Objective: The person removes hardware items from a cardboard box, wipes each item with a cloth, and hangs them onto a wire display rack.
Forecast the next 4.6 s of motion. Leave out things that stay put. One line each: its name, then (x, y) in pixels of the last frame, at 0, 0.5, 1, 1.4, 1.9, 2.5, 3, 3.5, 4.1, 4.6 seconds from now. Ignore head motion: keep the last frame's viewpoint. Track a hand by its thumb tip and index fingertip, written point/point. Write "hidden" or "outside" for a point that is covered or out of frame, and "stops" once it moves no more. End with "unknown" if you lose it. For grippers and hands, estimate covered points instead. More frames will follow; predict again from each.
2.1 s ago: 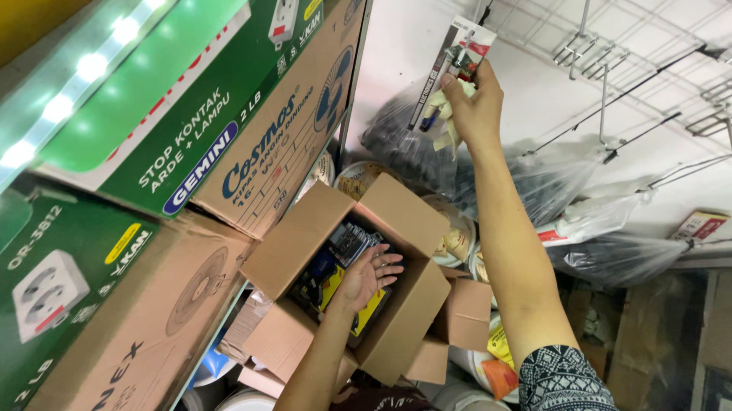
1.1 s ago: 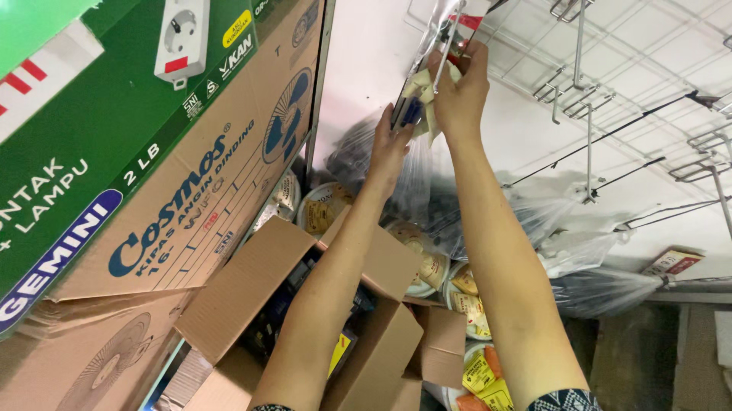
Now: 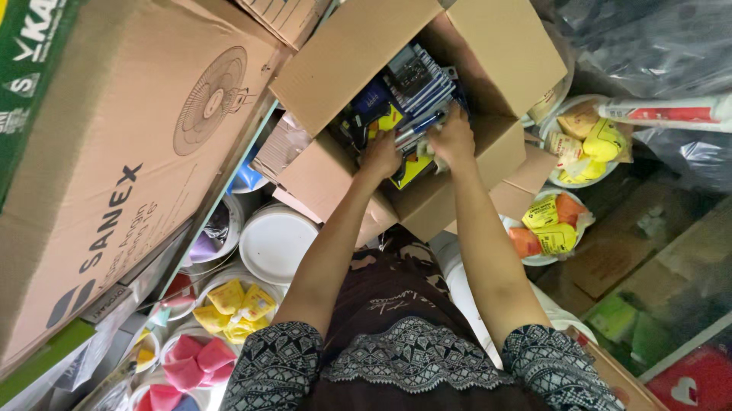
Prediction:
blister-packed tool with blue handle: (416, 129) (429, 111) (445, 149) (441, 120) (453, 149) (464, 148) (456, 104) (424, 63) (416, 88) (411, 103)
pale yellow cloth: (432, 153) (456, 134) (496, 128) (486, 112) (507, 82) (542, 72) (469, 130) (432, 173) (444, 227) (509, 225)
left hand: (397, 151)/(392, 134) (427, 148)/(408, 109) (442, 137)/(470, 135) (432, 99)/(461, 124) (455, 129)/(467, 136) (464, 143)/(477, 118) (440, 104)/(465, 100) (400, 56)/(443, 47) (395, 64)/(428, 64) (390, 78)/(411, 84)
right hand: (432, 129)/(448, 108) (462, 109)/(464, 86) (533, 91)/(530, 72) (493, 103)/(507, 73) (508, 99)/(529, 67) (568, 45)/(572, 52) (453, 156)/(461, 134) (428, 200)/(431, 179) (443, 229)/(452, 208) (486, 206)/(504, 207)

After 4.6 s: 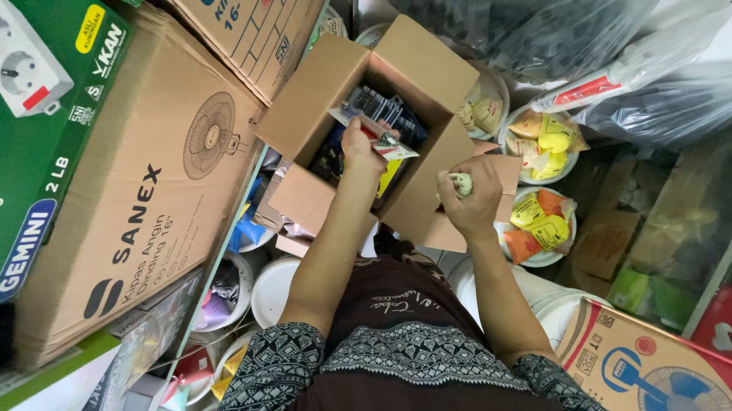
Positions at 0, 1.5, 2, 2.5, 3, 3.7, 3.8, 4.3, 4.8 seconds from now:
blister-packed tool with blue handle: (374, 134) (439, 159) (432, 167) (442, 137) (435, 156) (432, 152) (437, 145) (484, 30) outside
pale yellow cloth: (460, 184) (488, 152) (447, 199) (480, 175) (470, 127) (465, 176) (466, 171) (486, 85) outside
left hand: (353, 118)/(371, 119) (439, 122)/(448, 118) (439, 105)/(457, 100) (440, 111)/(459, 103) (443, 135)/(454, 116) (433, 124)/(449, 120) (435, 116)/(451, 111) (462, 69)/(457, 34) outside
right hand: (438, 174)/(451, 169) (508, 121)/(501, 127) (432, 206)/(427, 190) (477, 155)/(479, 140) (465, 120)/(463, 110) (457, 146)/(465, 137) (449, 159)/(469, 136) (463, 80)/(471, 62) outside

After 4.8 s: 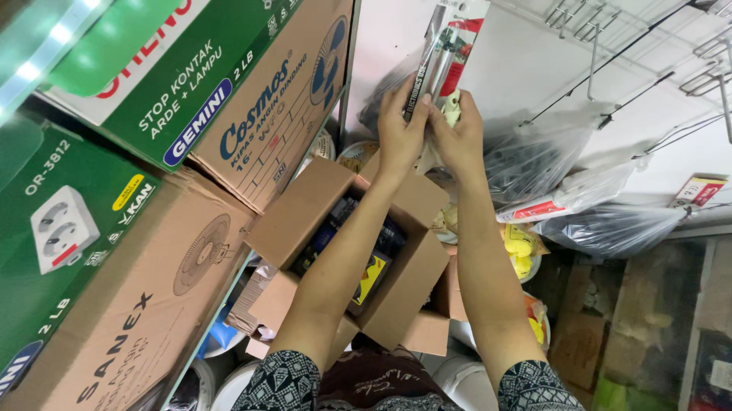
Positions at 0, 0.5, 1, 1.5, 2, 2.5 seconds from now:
blister-packed tool with blue handle: (444, 59) (437, 49) (444, 16) outside (443, 5) hidden
pale yellow cloth: (451, 110) (446, 97) (448, 61) (449, 40) (426, 141) (390, 233)
left hand: (425, 98)/(414, 75) (421, 84)/(411, 63) (429, 56)/(416, 32) (433, 49)/(421, 28) (408, 134)/(407, 127) (355, 228)/(351, 217)
right hand: (430, 106)/(439, 96) (426, 92)/(435, 86) (432, 58)/(441, 50) (433, 34)/(443, 37) (427, 116)/(430, 109) (401, 217)/(405, 208)

